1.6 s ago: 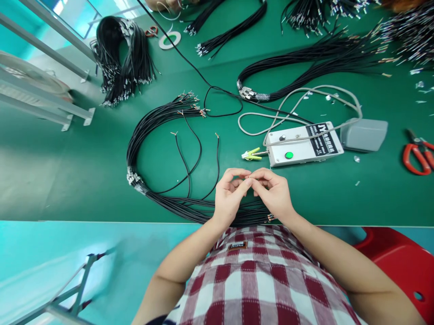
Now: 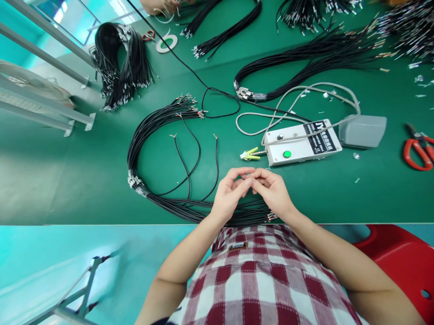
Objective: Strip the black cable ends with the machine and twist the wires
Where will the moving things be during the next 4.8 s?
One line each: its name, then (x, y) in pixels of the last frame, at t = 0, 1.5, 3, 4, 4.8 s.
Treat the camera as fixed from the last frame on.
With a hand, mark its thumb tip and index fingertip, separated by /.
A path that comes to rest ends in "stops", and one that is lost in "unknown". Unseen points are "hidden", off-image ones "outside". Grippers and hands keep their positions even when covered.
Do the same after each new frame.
black cable: (217, 204) (221, 203) (205, 185) (200, 186) (169, 167)
left hand: (252, 178)/(252, 172) (249, 181)/(256, 182) (237, 156)/(238, 160) (228, 155)/(230, 159) (154, 142)/(153, 142)
right hand: (246, 178)/(248, 183) (257, 178)/(257, 182) (254, 149)/(256, 158) (292, 167)/(286, 165) (259, 211)/(254, 206)

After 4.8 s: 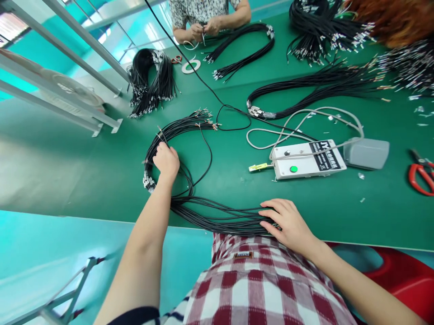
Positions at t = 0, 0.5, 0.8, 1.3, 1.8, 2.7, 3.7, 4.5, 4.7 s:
black cable: (183, 172) (196, 166) stops
black cable: hidden (212, 208) (212, 200) (224, 204) (222, 205) (221, 206) (218, 206) (230, 202) (232, 202)
left hand: (173, 148)/(171, 148) (217, 206)/(214, 212) (213, 198)/(208, 202) (279, 194)/(276, 193) (272, 195)/(260, 195) (267, 185)/(262, 187) (257, 190)/(255, 195) (249, 166)/(243, 169) (248, 167)/(245, 169)
right hand: (264, 221)/(260, 216) (273, 209)/(270, 199) (298, 185)/(285, 179) (267, 239)/(259, 236) (276, 186)/(271, 187) (265, 190)/(267, 194) (261, 191)/(261, 193) (261, 161)/(257, 171) (261, 162)/(256, 171)

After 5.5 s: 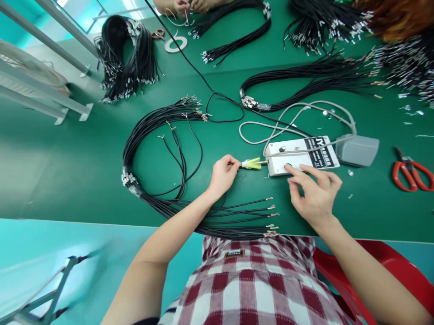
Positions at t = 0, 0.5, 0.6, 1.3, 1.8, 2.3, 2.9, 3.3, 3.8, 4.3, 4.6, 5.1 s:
black cable: (222, 201) (145, 174) (140, 155) hidden hidden hidden hidden hidden hidden hidden hidden hidden
black cable: (231, 204) (231, 204) (231, 204) (214, 209) stops
left hand: (240, 163)/(238, 166) (227, 162)/(221, 163) (239, 173)/(234, 171) (264, 199)/(264, 199) (264, 197)/(258, 199) (263, 196)/(257, 199) (262, 196)/(256, 199) (262, 197)/(256, 199) (260, 195)/(255, 197) (260, 196)/(252, 197) (263, 198)/(258, 192) (260, 189)/(255, 190)
right hand: (294, 180)/(290, 180) (279, 210)/(275, 206) (277, 217)/(271, 214) (274, 188)/(270, 190) (267, 195)/(266, 198) (265, 192)/(264, 192) (263, 195)/(262, 193) (267, 194)/(264, 191) (261, 194)/(259, 192) (257, 193)/(258, 196) (256, 196)/(258, 199) (260, 193)/(261, 199)

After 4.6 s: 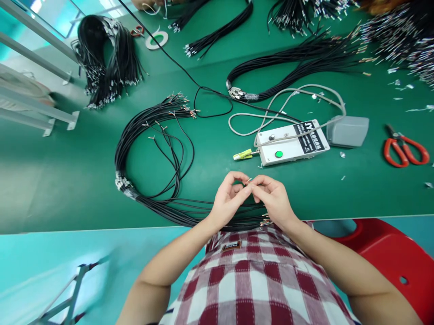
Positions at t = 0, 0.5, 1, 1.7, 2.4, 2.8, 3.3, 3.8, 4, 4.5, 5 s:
black cable: (205, 202) (206, 202) (205, 202) (198, 201) (199, 196) (200, 195) (194, 196) (181, 155) stops
left hand: (253, 187)/(249, 182) (250, 179)/(246, 181) (246, 178)/(243, 181) (235, 170)/(231, 174) (232, 157)/(229, 159) (231, 156)/(229, 158) (225, 157)/(222, 159) (170, 152)/(171, 152) (246, 204)/(246, 206) (258, 199)/(256, 199) (255, 182)/(255, 187)
right hand: (247, 186)/(249, 189) (250, 183)/(253, 189) (248, 183)/(249, 180) (244, 165)/(244, 166) (241, 150)/(235, 157) (272, 158)/(268, 151) (283, 165)/(279, 164) (275, 185)/(272, 181) (274, 186)/(269, 182) (285, 177)/(267, 181) (265, 184)/(260, 178)

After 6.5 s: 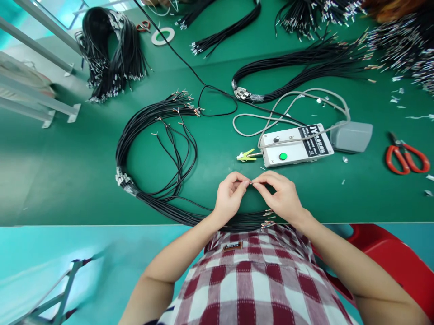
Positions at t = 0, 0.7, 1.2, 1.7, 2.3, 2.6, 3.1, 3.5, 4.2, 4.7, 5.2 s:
black cable: (209, 209) (198, 208) (211, 201) (209, 198) (215, 198) (215, 200) (206, 204) (208, 200) (179, 182) stops
left hand: (251, 179)/(247, 184) (237, 169)/(235, 174) (235, 157)/(232, 161) (235, 156)/(233, 159) (226, 157)/(221, 158) (227, 165)/(221, 159) (248, 182)/(238, 182) (241, 191)/(237, 194) (229, 183)/(226, 178) (255, 200)/(255, 196) (253, 184)/(252, 188)
right hand: (256, 183)/(254, 184) (248, 169)/(248, 166) (251, 149)/(251, 159) (276, 159)/(273, 152) (289, 171)/(285, 171) (273, 187)/(270, 188) (247, 182)/(248, 171) (252, 171)/(250, 173) (272, 182)/(271, 179) (266, 192)/(259, 190) (264, 179)/(260, 175)

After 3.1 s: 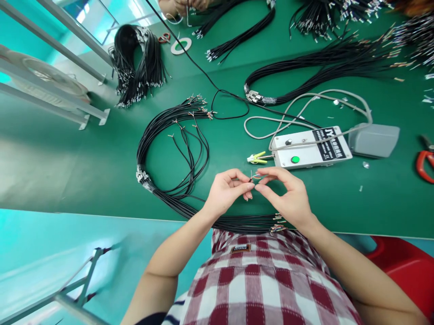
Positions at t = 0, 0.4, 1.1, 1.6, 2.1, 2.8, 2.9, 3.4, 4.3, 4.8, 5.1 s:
black cable: (217, 203) (219, 200) (192, 182) stops
left hand: (258, 184)/(248, 184) (250, 193)/(246, 195) (238, 185)/(236, 180) (265, 202)/(265, 199) (263, 186)/(262, 190) (263, 185)/(258, 189) (263, 185)/(258, 190) (261, 184)/(257, 188) (259, 184)/(257, 190) (266, 186)/(262, 185) (257, 186)/(259, 189)
right hand: (257, 184)/(258, 174) (262, 174)/(260, 176) (283, 185)/(281, 183) (276, 195)/(269, 193) (275, 182)/(270, 177) (272, 185)/(268, 179) (267, 184)/(266, 181) (260, 186)/(260, 182) (258, 183)/(259, 186) (259, 188)/(261, 191) (262, 187)/(261, 190)

